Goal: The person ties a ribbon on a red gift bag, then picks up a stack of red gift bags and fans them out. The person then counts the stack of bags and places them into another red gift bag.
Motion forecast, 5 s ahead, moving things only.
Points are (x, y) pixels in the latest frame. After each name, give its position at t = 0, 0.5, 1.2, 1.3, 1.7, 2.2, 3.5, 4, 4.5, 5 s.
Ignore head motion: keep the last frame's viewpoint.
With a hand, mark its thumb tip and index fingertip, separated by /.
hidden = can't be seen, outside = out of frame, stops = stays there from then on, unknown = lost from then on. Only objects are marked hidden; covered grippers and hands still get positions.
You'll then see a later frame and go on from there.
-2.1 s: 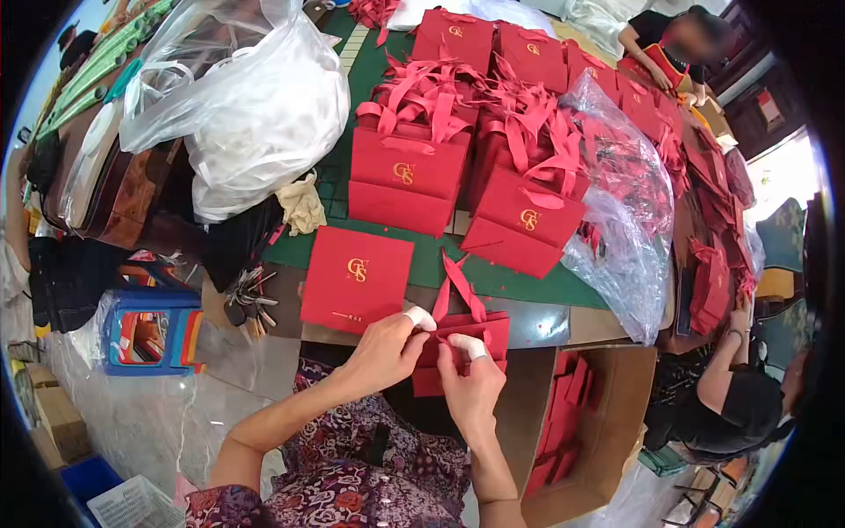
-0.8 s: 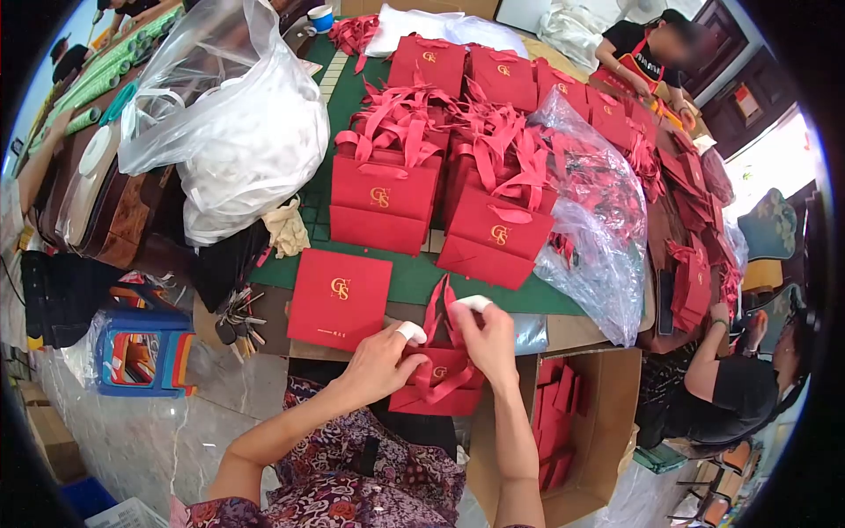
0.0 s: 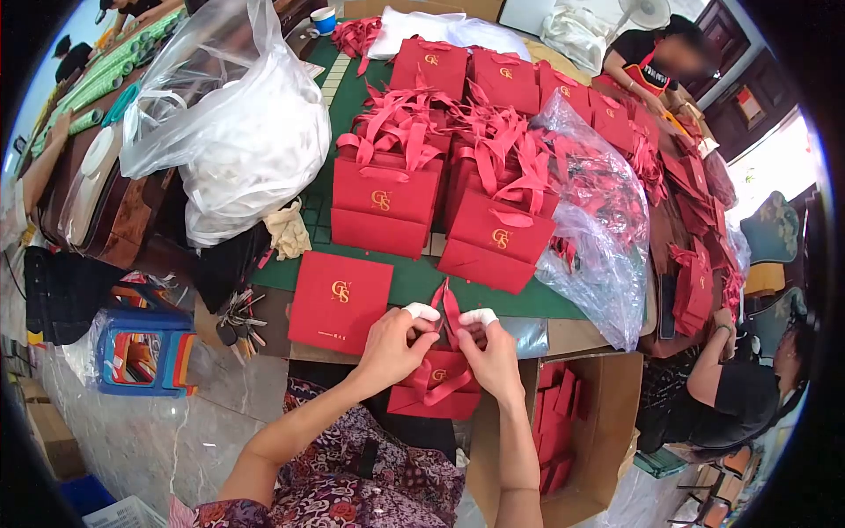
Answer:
red gift bag with gold logo: (437, 381) (436, 381) (438, 380) (437, 374) (428, 384) (389, 325) (378, 209) stops
red gift bag with gold logo: (341, 302) (341, 302) (341, 302) (341, 302) (341, 302) (341, 302) (382, 336) (395, 344) stops
red ribbon: (441, 391) (440, 391) (440, 390) (441, 386) (442, 376) (401, 281) (380, 191) stops
red ribbon: hidden hidden hidden hidden hidden hidden hidden (568, 254) (550, 284) (509, 309)
left hand: (435, 335)/(432, 317) (436, 336)/(434, 323) (442, 344)/(436, 329) (433, 340)/(420, 309) (407, 383)/(404, 342) (363, 316)/(361, 269) (360, 309)/(350, 282) (375, 324)/(373, 302) (425, 352)/(435, 334) (441, 369)/(445, 356)
right hand: (462, 333)/(465, 323) (453, 331)/(457, 323) (454, 336)/(452, 327) (464, 332)/(460, 327) (474, 300)/(472, 295) (484, 288)/(484, 269) (431, 374)/(434, 347) (574, 271)/(576, 268) (532, 334)/(535, 331) (455, 373)/(465, 356)

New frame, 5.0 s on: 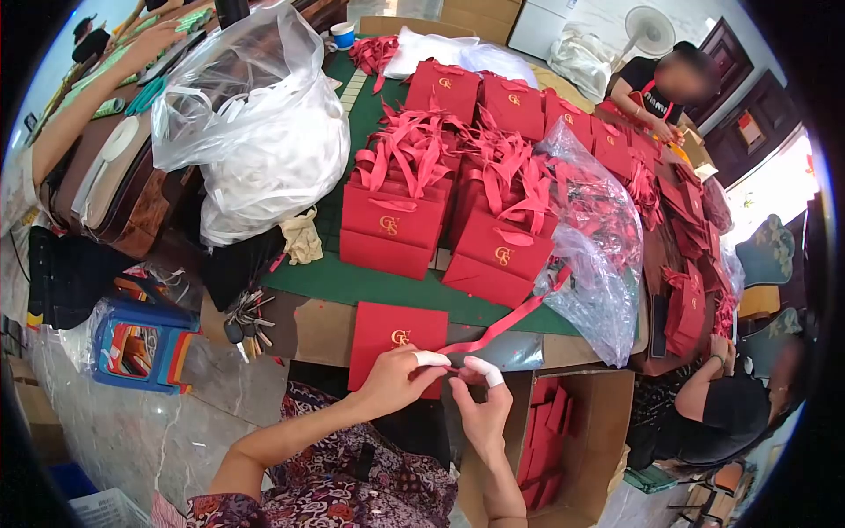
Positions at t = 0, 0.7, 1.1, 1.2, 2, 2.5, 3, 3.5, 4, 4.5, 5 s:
red gift bag with gold logo: (399, 348) (400, 351) (400, 354) (400, 354) (400, 358) (398, 363) (395, 360) (383, 351) (374, 337) stops
red ribbon: (508, 321) (511, 314) (511, 316) (511, 315) (508, 316) (505, 320) (501, 326) (449, 327) (434, 315) (415, 335) (412, 325)
left hand: (443, 374)/(447, 362) (411, 331)/(405, 298) (413, 334)/(412, 309) (413, 334)/(414, 314) (413, 336)/(419, 322) (416, 358)/(417, 348) (410, 360)/(416, 355) (399, 327)/(394, 314) (408, 371)/(409, 354) (398, 383)/(407, 386) (389, 370)/(408, 379)
right hand: (456, 379)/(466, 363) (444, 339)/(448, 328) (430, 329)/(435, 324) (432, 329)/(436, 325) (429, 335)/(435, 328) (440, 337)/(439, 330) (426, 347)/(423, 340) (480, 331)/(480, 320) (452, 341)/(455, 334) (417, 360)/(424, 346) (390, 398)/(386, 386)

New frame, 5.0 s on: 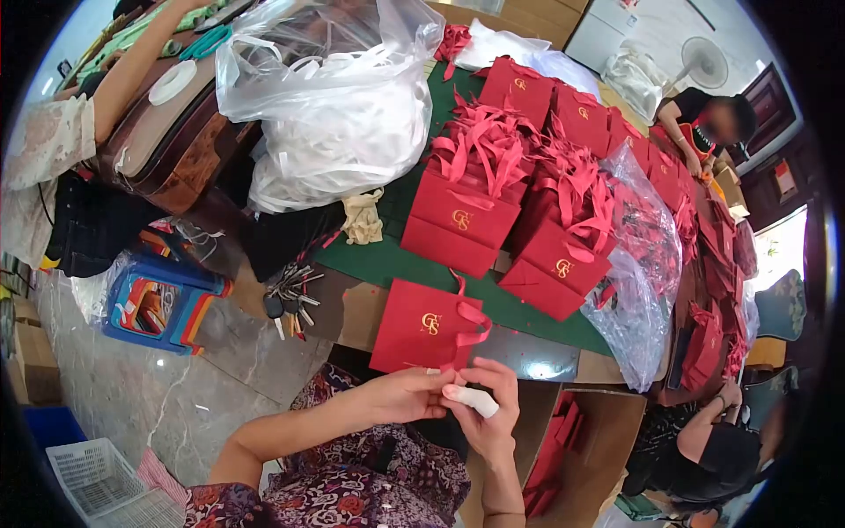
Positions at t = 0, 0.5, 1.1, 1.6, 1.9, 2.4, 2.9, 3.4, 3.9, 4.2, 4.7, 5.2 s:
red gift bag with gold logo: (426, 330) (426, 332) (429, 343) (454, 349) (455, 352) (449, 361) (441, 367) (450, 373) (447, 377) (448, 373) (447, 372) (454, 391)
red ribbon: (475, 326) (477, 314) (488, 325) (497, 326) (503, 328) (494, 356) (484, 383) (477, 380) (473, 384) (476, 387) (475, 387) (485, 381)
left hand: (442, 368)/(459, 379) (404, 296)/(405, 274) (417, 309)/(418, 298) (431, 315)/(429, 309) (436, 322)/(434, 312) (440, 346)/(440, 333) (439, 353)/(445, 343) (442, 347)/(438, 334) (460, 331)/(453, 313) (466, 329)/(464, 319) (471, 334)/(469, 325) (444, 386)/(456, 353)
right hand: (442, 397)/(446, 386) (454, 338)/(452, 327) (435, 320)/(439, 311) (439, 325)/(446, 318) (449, 334)/(457, 324) (463, 328)/(463, 322) (453, 341)/(450, 337) (486, 301)/(490, 298) (478, 323)/(484, 316) (482, 324)/(484, 315) (482, 327)/(481, 322) (507, 325)/(506, 322)

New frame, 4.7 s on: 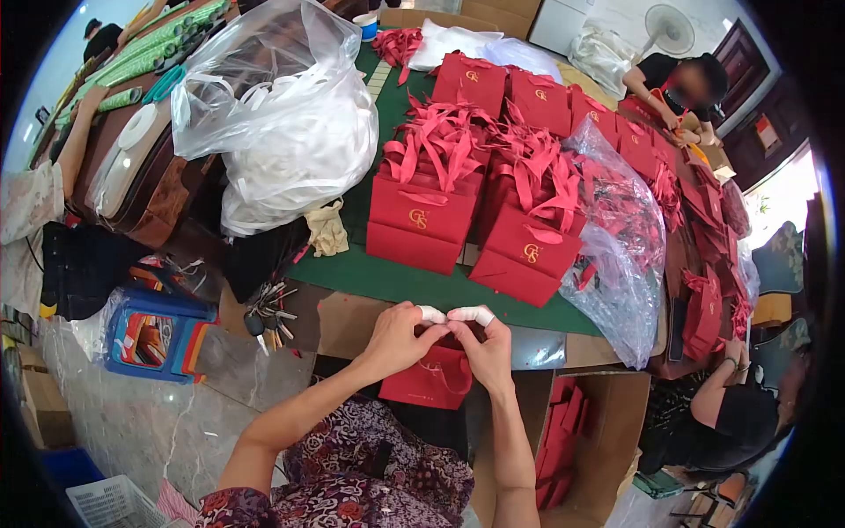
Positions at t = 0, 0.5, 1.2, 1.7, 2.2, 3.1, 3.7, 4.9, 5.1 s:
red gift bag with gold logo: (428, 371) (436, 391) (428, 376) (445, 349) (433, 347) (436, 343) (446, 345) (435, 356) (431, 349)
red ribbon: (454, 383) (463, 376) (419, 321) (438, 266) (438, 274) (440, 277) (444, 277) (454, 291) (453, 292)
left hand: (442, 330)/(441, 321) (422, 385)/(430, 351) (407, 362)/(404, 321) (427, 374)/(427, 330) (422, 377)/(430, 348) (436, 329)/(439, 303) (442, 330)/(450, 317) (445, 350)/(451, 341) (442, 349)/(452, 340)
right hand: (453, 322)/(452, 317) (478, 317)/(477, 315) (416, 434)/(433, 392) (456, 376)/(454, 363) (572, 320)/(571, 316) (499, 333)/(503, 324) (461, 328)/(467, 324) (465, 336)/(465, 329) (459, 338)/(455, 331)

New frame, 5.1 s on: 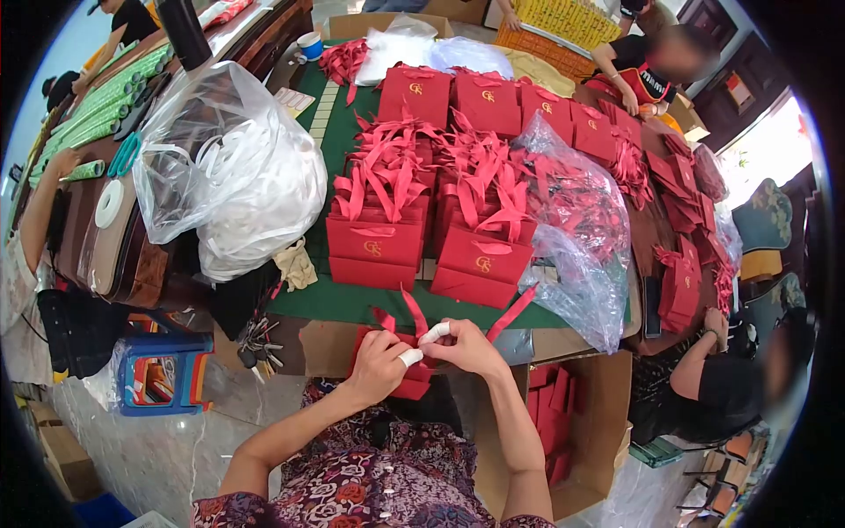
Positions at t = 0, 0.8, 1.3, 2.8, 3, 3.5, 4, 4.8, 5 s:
red gift bag with gold logo: (400, 363) (400, 364) (398, 355) (378, 359) (381, 360) (387, 363) (398, 361) (395, 356) (391, 358)
red ribbon: (413, 310) (410, 304) (405, 299) stops
red ribbon: (510, 315) (460, 346) (459, 322) (432, 343) (436, 343) (438, 344) (443, 342) stops
left hand: (410, 362)/(417, 354) (409, 344)/(407, 335) (404, 333)/(403, 321) (357, 334)/(358, 315) (356, 336)/(357, 324) (359, 337)/(360, 329) (364, 341)/(367, 334) (368, 337)/(368, 331) (371, 344)/(368, 332)
right hand: (424, 351)/(421, 344) (473, 318)/(475, 314) (508, 314)/(514, 315) (379, 341)/(383, 333) (379, 341)/(382, 333) (381, 344)/(385, 338) (380, 346)/(385, 342) (380, 341)/(385, 332) (392, 332)/(392, 323)

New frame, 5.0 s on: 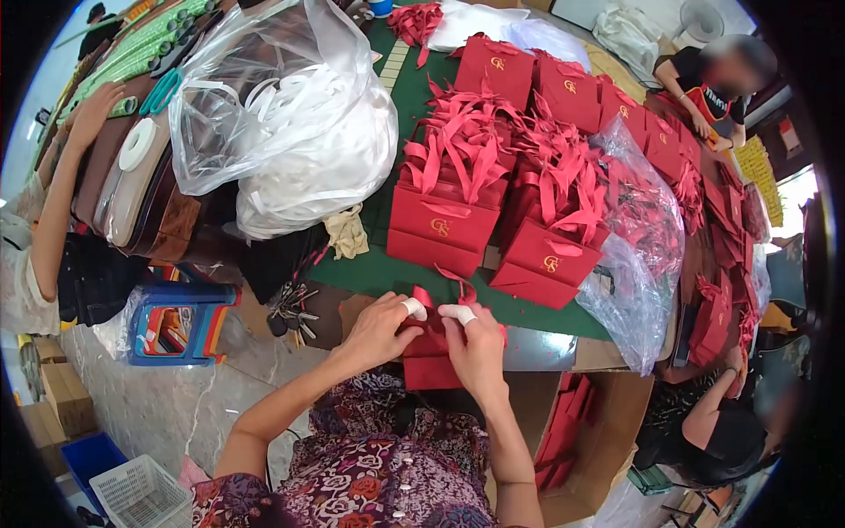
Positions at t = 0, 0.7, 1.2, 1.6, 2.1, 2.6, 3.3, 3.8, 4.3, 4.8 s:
red gift bag with gold logo: (441, 350) (443, 362) (442, 361) (444, 361) (448, 360) (454, 351) (439, 345) (433, 246) (435, 245) (439, 237)
red ribbon: (461, 285) (435, 299) (441, 284) (442, 287) (449, 292) (467, 295) (452, 275) (414, 178) (414, 176) (414, 165)
red ribbon: (502, 335) (481, 378) (471, 364) (472, 365) (474, 365) (477, 361) (461, 310) (437, 218) (438, 222) (440, 209)
left hand: (421, 330)/(420, 318) (427, 339)/(433, 330) (438, 328)/(434, 311) (444, 313)/(436, 309) (456, 322)/(452, 315) (451, 322)/(443, 289) (422, 327)/(421, 293) (411, 238)/(395, 203) (431, 258)/(383, 199) (431, 250)/(381, 198)
right hand: (447, 322)/(449, 313) (445, 333)/(445, 328) (454, 298)/(450, 300) (479, 303)/(485, 300) (469, 315)/(469, 301) (489, 312)/(486, 308) (534, 285)/(536, 267) (475, 312)/(483, 295) (464, 286)/(483, 275) (459, 300)/(485, 274)

